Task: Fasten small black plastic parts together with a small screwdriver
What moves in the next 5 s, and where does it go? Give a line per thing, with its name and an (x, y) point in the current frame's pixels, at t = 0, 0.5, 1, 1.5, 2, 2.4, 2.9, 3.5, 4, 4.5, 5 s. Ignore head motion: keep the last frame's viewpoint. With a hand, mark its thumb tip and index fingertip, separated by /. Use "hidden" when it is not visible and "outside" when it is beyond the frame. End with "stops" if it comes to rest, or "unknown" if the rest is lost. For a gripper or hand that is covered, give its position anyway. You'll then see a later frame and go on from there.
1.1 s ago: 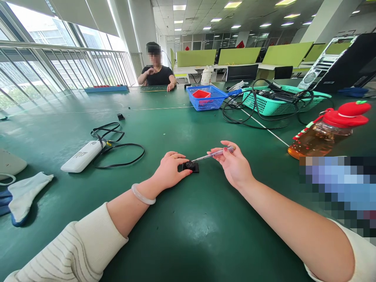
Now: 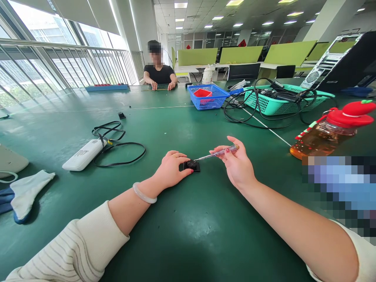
right hand: (224, 146)/(228, 139) (223, 145)/(227, 139) (219, 146)/(222, 143) (219, 147)/(222, 144) (219, 146)/(221, 147) (220, 145)/(222, 148) (221, 145)/(225, 146) (222, 146)/(222, 148) (220, 147)/(223, 146) stops

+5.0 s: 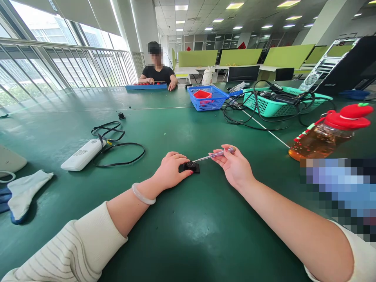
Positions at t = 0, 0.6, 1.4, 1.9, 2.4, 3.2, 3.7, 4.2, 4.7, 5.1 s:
small screwdriver: (215, 155) (216, 155) (214, 155) (215, 155) (216, 156) (212, 178) (212, 184) (213, 176) (218, 166) (216, 165)
small black plastic insert: hidden hidden hidden hidden hidden hidden hidden (191, 160) (199, 154) (199, 154)
right hand: (222, 145)/(224, 148) (222, 145)/(224, 147) (220, 145)/(223, 149) (222, 145)/(224, 149) (223, 146)/(226, 148) (207, 177)/(205, 181) (206, 182)/(205, 189) (208, 175)/(204, 180) (215, 161)/(213, 170) (215, 163)/(214, 163)

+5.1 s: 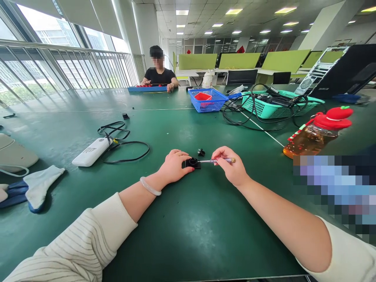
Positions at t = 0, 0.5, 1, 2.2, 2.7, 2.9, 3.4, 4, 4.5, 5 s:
small screwdriver: (217, 161) (215, 163) (216, 164) (212, 165) (211, 164) (211, 162) (220, 152) (216, 154) (217, 157) (222, 152)
small black plastic insert: (201, 153) (201, 153) (201, 153) (201, 153) (201, 153) (201, 153) (201, 153) (199, 154) (199, 165) (201, 167)
left hand: (194, 169)/(192, 159) (193, 169)/(192, 159) (193, 169)/(191, 159) (193, 169)/(192, 160) (194, 166)/(194, 159) (194, 165)/(196, 156) (182, 156)/(187, 150) (188, 162)/(192, 152) (192, 166)/(194, 155) (198, 172)/(198, 164)
right hand: (216, 159)/(215, 159) (210, 163)/(211, 161) (208, 165)/(209, 165) (210, 167)/(205, 162) (207, 164)/(203, 161) (208, 163)/(203, 161) (220, 153)/(216, 151) (214, 155)/(211, 152) (216, 155)/(213, 155) (222, 151)/(220, 150)

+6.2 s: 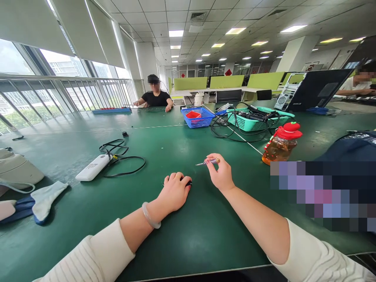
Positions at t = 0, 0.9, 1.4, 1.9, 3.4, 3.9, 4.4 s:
black plastic housing: (187, 183) (101, 208) (95, 205) (86, 212) (87, 209) (86, 214) (86, 214)
left hand: (189, 185)/(190, 182) (106, 208)/(111, 199) (99, 201)/(102, 195) (77, 207)/(83, 201) (89, 206)/(87, 208) (71, 212)/(72, 217) (78, 209)/(71, 204)

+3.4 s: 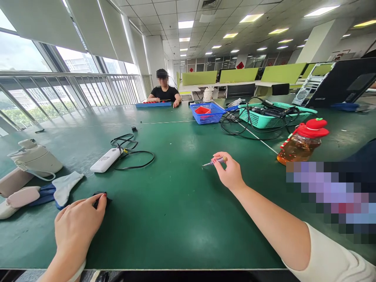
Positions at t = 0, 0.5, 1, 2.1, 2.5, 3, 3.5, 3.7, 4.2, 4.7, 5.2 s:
small screwdriver: (214, 162) (215, 162) (215, 162) (214, 162) (215, 162) (209, 166) (196, 181) stops
black plastic housing: (101, 198) (100, 203) (100, 203) (103, 200) (102, 204) (152, 187) (187, 167) (186, 168) stops
left hand: (103, 195)/(101, 197) (87, 200)/(88, 205) (93, 198)/(87, 193) (107, 198)/(101, 191) (108, 197)/(96, 189) (154, 190)/(157, 182) (187, 169)/(191, 161) (187, 172)/(191, 160) (185, 171)/(189, 162) stops
right hand: (215, 160)/(213, 157) (215, 160)/(214, 157) (215, 160)/(214, 157) (215, 160)/(214, 157) (215, 160)/(214, 157) (209, 166)/(206, 163) (199, 184)/(192, 185) stops

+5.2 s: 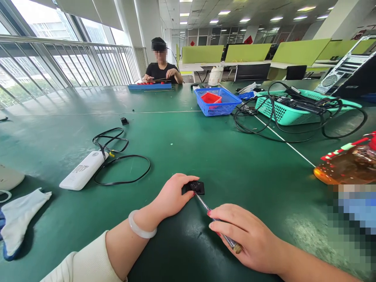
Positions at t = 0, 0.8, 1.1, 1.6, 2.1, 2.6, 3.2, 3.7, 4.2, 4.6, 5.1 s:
small screwdriver: (218, 222) (215, 224) (216, 222) (219, 215) (211, 220) (217, 219) (215, 221) (214, 221) (212, 224) (210, 223) (216, 214)
right hand: (224, 230)/(211, 229) (225, 235)/(210, 230) (224, 231)/(209, 228) (222, 219)/(213, 218) (213, 223)/(205, 224) (215, 220)/(206, 225) (215, 224)/(207, 231) (217, 227)/(207, 234) (212, 227)/(202, 233) (213, 223)/(200, 230) (212, 212)/(209, 214)

